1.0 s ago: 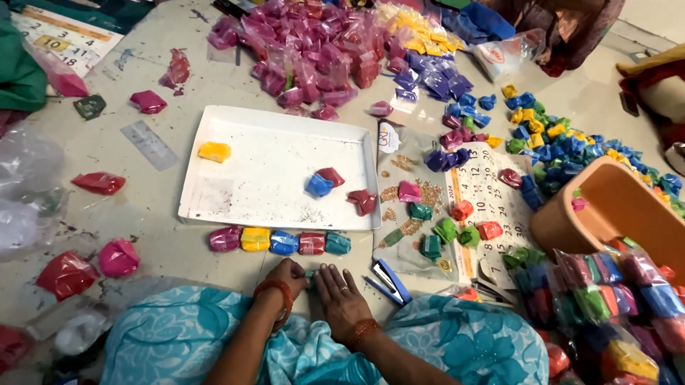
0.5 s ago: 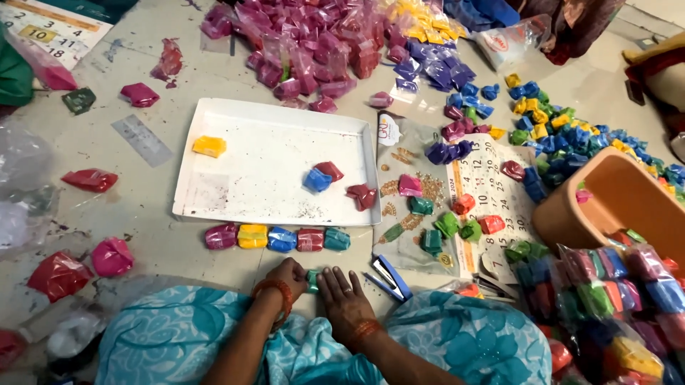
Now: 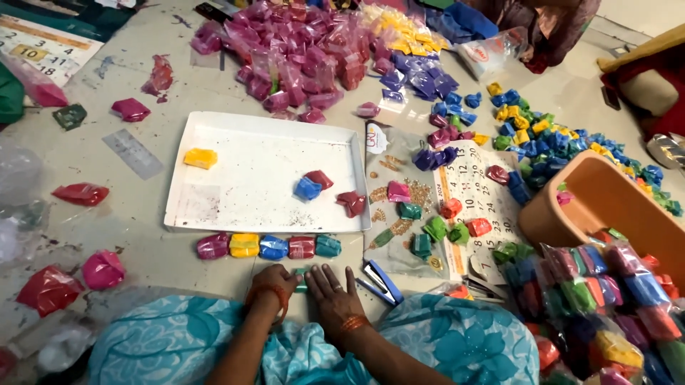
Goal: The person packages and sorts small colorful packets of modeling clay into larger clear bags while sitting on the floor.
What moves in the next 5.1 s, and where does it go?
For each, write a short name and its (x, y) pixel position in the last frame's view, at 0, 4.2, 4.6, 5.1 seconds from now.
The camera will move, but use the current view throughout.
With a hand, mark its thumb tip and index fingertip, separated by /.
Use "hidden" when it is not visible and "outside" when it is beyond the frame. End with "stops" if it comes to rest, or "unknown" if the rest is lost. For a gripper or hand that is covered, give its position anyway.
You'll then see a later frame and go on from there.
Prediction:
teal clay packet: (301, 281) (296, 262) stops
orange clay packet: (451, 209) hidden (358, 251) (323, 310)
left hand: (301, 278)/(287, 279) (290, 300)/(285, 288) (312, 335)/(306, 304) (313, 370)/(308, 358)
right hand: (321, 310)/(308, 272) (430, 215)/(427, 208) (363, 263)/(358, 238) (335, 323)/(329, 294)

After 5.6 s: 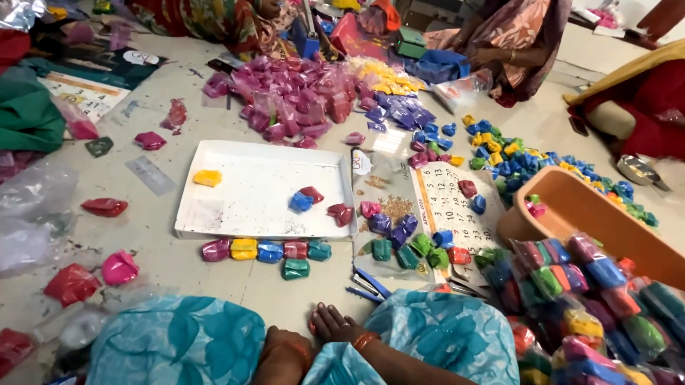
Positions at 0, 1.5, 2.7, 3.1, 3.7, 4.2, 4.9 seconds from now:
orange clay packet: (314, 324) (324, 255) stops
light green clay packet: (438, 258) (438, 258) (444, 255) (442, 255) (388, 265) (306, 279) (300, 285)
right hand: (313, 321)/(315, 311) (344, 261)/(342, 257) (412, 264)/(417, 259) (412, 254)/(418, 252) (423, 272)/(427, 264) (323, 263)/(315, 266) (305, 295)/(303, 277)

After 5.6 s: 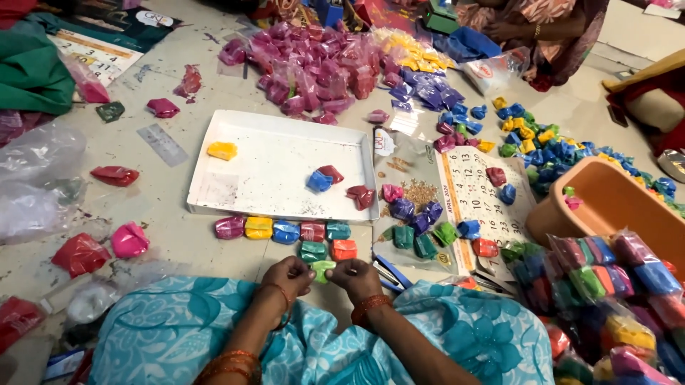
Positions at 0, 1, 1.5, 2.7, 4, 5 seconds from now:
light green clay packet: (322, 271) (321, 269) (324, 274) (318, 292) (320, 292) (299, 269)
left hand: (313, 274)/(309, 272) (316, 272)/(309, 267) (318, 278)/(314, 278) (317, 281)/(309, 292) (309, 283)/(307, 292) (307, 297)/(310, 282)
right hand: (329, 275)/(336, 270) (333, 272)/(335, 270) (332, 275)/(334, 273) (327, 284)/(335, 288) (331, 282)/(334, 286) (329, 285)/(330, 282)

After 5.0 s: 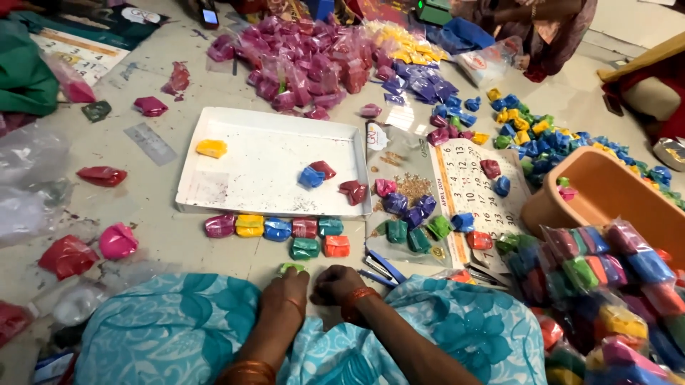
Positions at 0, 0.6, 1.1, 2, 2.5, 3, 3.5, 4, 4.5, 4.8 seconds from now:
light green clay packet: (290, 269) (260, 257) (235, 245) (222, 248) stops
purple clay packet: (412, 216) (412, 216) (412, 216) (349, 258) (308, 285) (307, 272) (301, 274) (304, 267) (315, 266) (312, 273)
left hand: (299, 297)/(301, 282) (283, 285)/(290, 266) (225, 249)/(228, 235) (270, 320)/(270, 319) (320, 295)/(306, 269) (306, 283)/(307, 258) (303, 278)/(303, 264) (308, 284)/(307, 253) (300, 268)/(296, 262) (300, 266)/(299, 253)
right hand: (321, 284)/(322, 281) (318, 295)/(322, 289) (320, 294)/(325, 289) (403, 219)/(411, 207) (320, 268)/(319, 278) (319, 273)/(315, 269) (308, 285)/(308, 272) (317, 280)/(320, 261) (321, 278)/(322, 256) (319, 284)/(319, 256)

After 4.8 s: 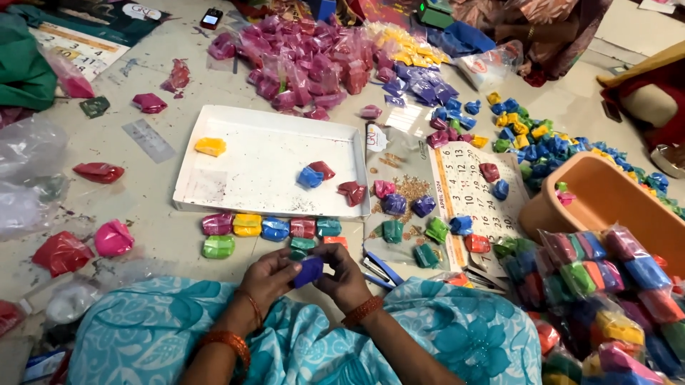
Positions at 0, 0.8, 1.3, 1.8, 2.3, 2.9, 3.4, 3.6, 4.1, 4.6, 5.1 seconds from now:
purple clay packet: (308, 272) (309, 274) (307, 274) (306, 271) (304, 278) (304, 273) (302, 275) (302, 276) (305, 277) (303, 278) (258, 246)
left hand: (296, 265)/(296, 253) (296, 271)/(298, 274) (294, 271)/(299, 268) (281, 264)/(290, 262) (295, 266)/(296, 256) (311, 284)/(307, 259) (300, 270)/(304, 271) (303, 270)/(302, 273) (305, 275)/(303, 271) (303, 274)/(300, 268) (212, 253)/(196, 242)
right hand: (315, 283)/(315, 255) (314, 280)/(313, 263) (314, 281)/(306, 260) (311, 283)/(307, 261) (310, 287)/(306, 267) (319, 270)/(311, 281) (309, 274)/(305, 265) (311, 273)/(306, 266) (315, 274)/(309, 268) (310, 274)/(308, 266) (270, 242)/(281, 237)

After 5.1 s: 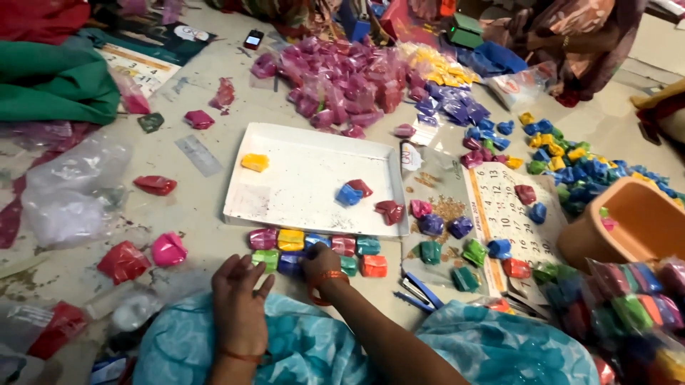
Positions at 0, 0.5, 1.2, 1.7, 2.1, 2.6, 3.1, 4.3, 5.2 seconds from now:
pink clay packet: (421, 209) (413, 200) (404, 216) (413, 212) (421, 209) (354, 279) (342, 284) (349, 279) (348, 276)
left hand: (251, 270)/(235, 258) (338, 333)/(316, 331) (331, 309)/(319, 311) (330, 326)/(312, 325) (330, 297)/(324, 297) (332, 278)/(326, 267) (326, 273)/(325, 273) (322, 282)/(329, 273) (322, 280)/(324, 262)
right hand: (299, 259)/(310, 254) (387, 206)/(387, 205) (430, 212)/(429, 210) (398, 249)/(400, 212) (416, 214)/(422, 213) (360, 277)/(353, 267) (348, 282)/(338, 275) (344, 281)/(347, 275) (350, 282)/(348, 281)

